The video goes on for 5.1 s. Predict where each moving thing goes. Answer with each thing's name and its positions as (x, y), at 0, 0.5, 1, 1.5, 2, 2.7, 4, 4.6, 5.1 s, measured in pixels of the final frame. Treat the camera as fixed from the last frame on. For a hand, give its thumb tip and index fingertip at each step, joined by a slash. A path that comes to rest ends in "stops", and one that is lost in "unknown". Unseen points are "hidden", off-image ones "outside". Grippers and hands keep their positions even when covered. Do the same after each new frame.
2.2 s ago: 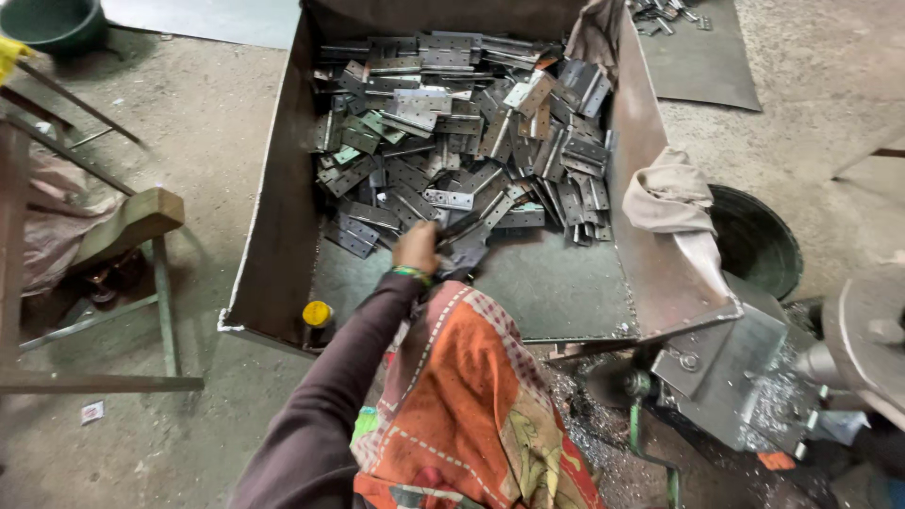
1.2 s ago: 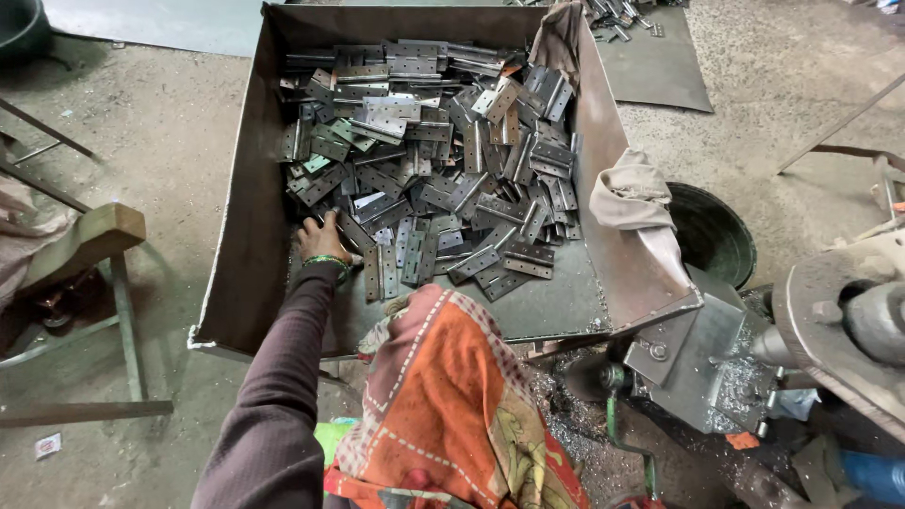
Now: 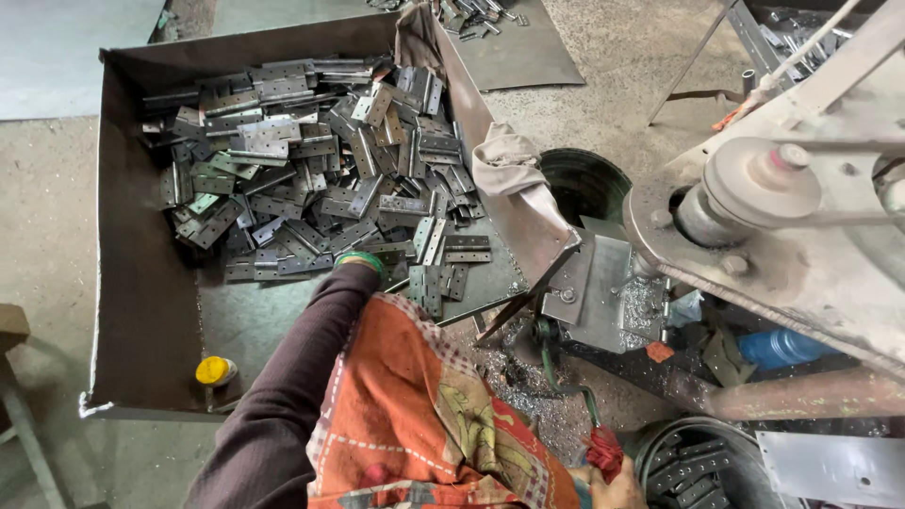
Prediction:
dark steel hinge: hidden hidden hidden hidden (462, 248) (565, 307) (586, 283) (590, 268) (594, 262)
left hand: (390, 266)/(385, 259) (429, 288)/(422, 275) (404, 244)/(401, 231) (419, 239)/(423, 235) (457, 258)/(459, 236) (574, 342)/(586, 323) (580, 314)/(592, 293) (593, 289)/(602, 269) (594, 284)/(602, 271)

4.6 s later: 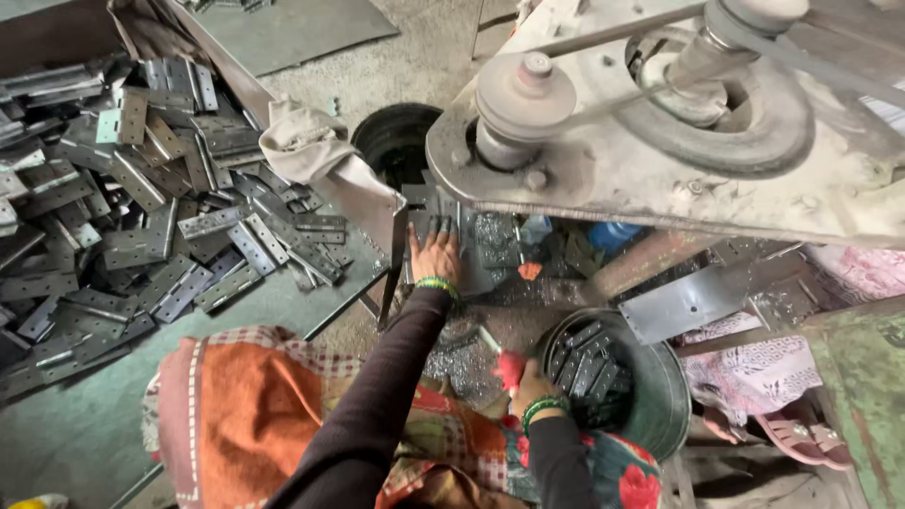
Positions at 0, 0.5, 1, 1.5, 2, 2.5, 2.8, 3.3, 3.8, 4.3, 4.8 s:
dark steel hinge: (441, 221) (442, 213) (443, 211) (473, 286) (459, 262) (444, 247) (446, 243) (447, 243) (447, 237) stops
left hand: (449, 239)/(453, 217) (449, 234)/(453, 219) (448, 236)/(454, 214) (456, 304)/(459, 283) (481, 286)/(465, 260) (459, 284)/(452, 258) (464, 279)/(452, 248) (465, 280)/(455, 246) (455, 265)/(455, 247) (449, 264)/(451, 240) (449, 266)/(452, 238)

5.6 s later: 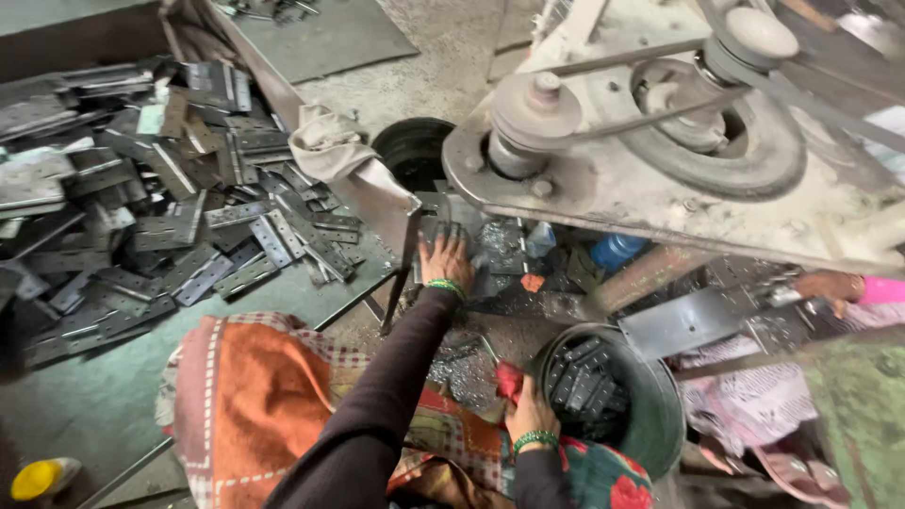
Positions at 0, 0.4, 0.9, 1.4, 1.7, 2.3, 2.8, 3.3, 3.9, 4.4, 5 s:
dark steel hinge: hidden (376, 270) (364, 269) (458, 266) (451, 267) (451, 254) (450, 250) (454, 243) (453, 231) (456, 219) (452, 218)
left hand: (478, 259)/(467, 228) (378, 285)/(389, 264) (353, 275)/(362, 260) (459, 277)/(447, 255) (469, 299)/(464, 263) (465, 289)/(462, 258) (458, 283)/(459, 258) (457, 269)/(461, 243) (451, 257)/(460, 233) (462, 232)/(467, 214) (459, 245)/(463, 219)

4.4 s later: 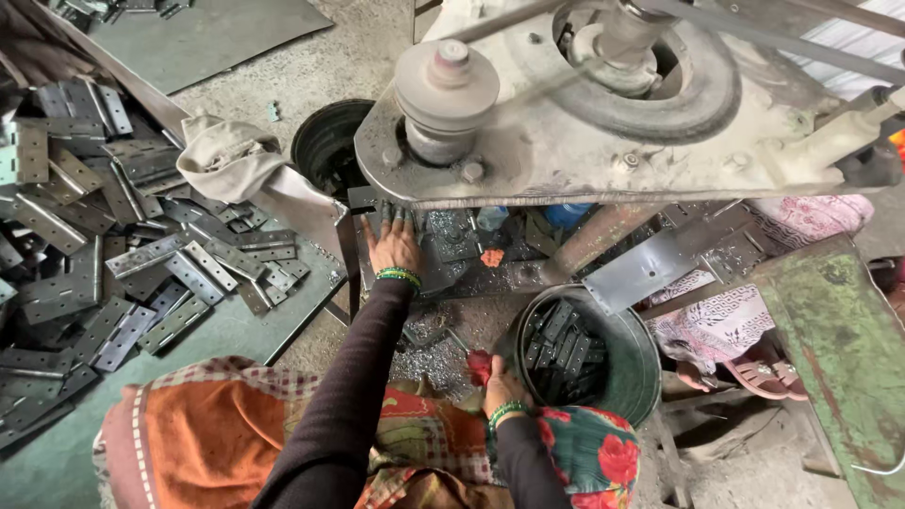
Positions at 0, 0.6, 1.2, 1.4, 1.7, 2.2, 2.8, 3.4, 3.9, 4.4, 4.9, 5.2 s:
dark steel hinge: (397, 211) (394, 210) (419, 281) (443, 292) (419, 263) (400, 259) (400, 256) (403, 244) (399, 248) (396, 238) (397, 223) (399, 218)
left hand: (406, 224)/(409, 203) (407, 238)/(406, 209) (424, 306)/(412, 269) (420, 313)/(423, 288) (427, 278)/(417, 265) (427, 287)/(409, 261) (413, 280)/(410, 259) (409, 273)/(410, 250) (408, 274)/(409, 249) (404, 273)/(405, 243) (407, 246)/(407, 217) (395, 267)/(408, 235)

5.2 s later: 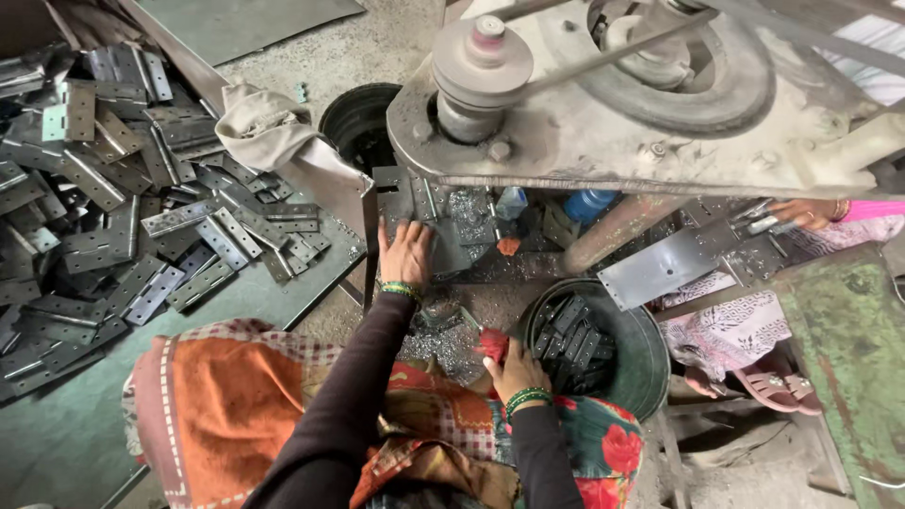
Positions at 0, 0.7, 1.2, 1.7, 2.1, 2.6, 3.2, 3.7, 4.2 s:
dark steel hinge: hidden hidden (287, 252) (303, 262) (307, 252) (303, 252) (423, 246) (425, 238) (423, 226)
left hand: (413, 247)/(427, 216) (292, 247)/(303, 230) (275, 229)/(280, 223) (294, 265)/(299, 242) (304, 263)/(301, 248) (299, 258)/(286, 241) (425, 260)/(408, 231) (445, 272)/(432, 240) (443, 260)/(428, 235)

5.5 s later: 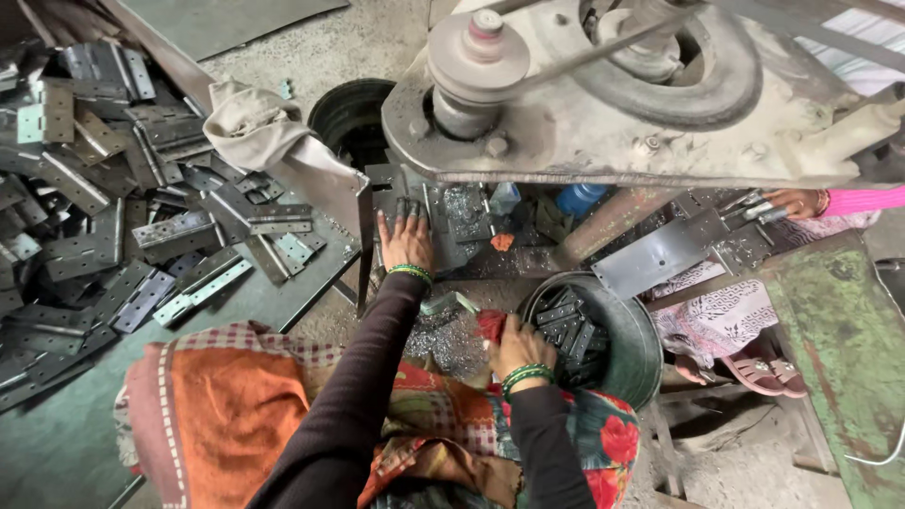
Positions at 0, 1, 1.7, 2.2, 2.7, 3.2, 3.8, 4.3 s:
green lever with red cloth-wrapped handle: (471, 307) (472, 320) (469, 314) (467, 327) (468, 325) (471, 325) (470, 326) (471, 317)
dark steel hinge: (413, 209) (411, 191) (406, 193) (458, 263) (428, 240) (418, 224) stops
left hand: (422, 232)/(421, 205) (417, 217)/(420, 192) (436, 228)/(422, 200) (430, 267)/(441, 254) (433, 268)/(433, 242) (427, 250)/(422, 231) (426, 256)/(423, 235) (424, 250)/(423, 225)
right hand: (494, 351)/(514, 331) (493, 362)/(507, 339) (494, 360)/(507, 333) (486, 370)/(502, 334) (485, 370)/(502, 340) (499, 360)/(508, 339) stops

